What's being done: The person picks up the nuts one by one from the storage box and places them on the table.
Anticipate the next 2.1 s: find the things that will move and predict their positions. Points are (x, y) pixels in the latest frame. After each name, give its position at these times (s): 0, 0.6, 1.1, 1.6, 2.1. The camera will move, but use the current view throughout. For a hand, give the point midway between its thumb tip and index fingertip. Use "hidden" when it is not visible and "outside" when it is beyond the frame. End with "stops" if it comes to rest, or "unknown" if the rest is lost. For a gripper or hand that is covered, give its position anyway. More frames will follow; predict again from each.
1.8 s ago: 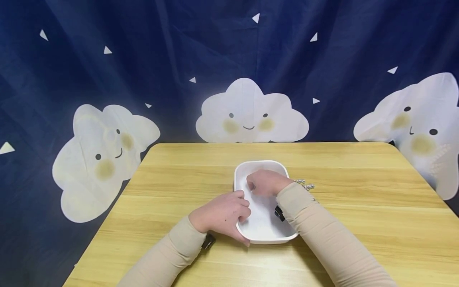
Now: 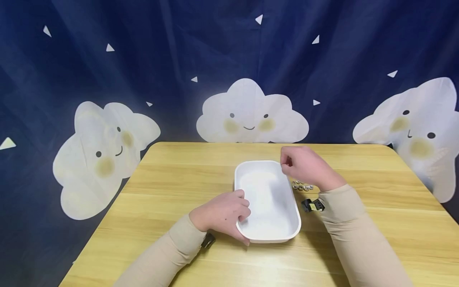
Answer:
right hand: (285, 166) (305, 171) (308, 181) (307, 181) unknown

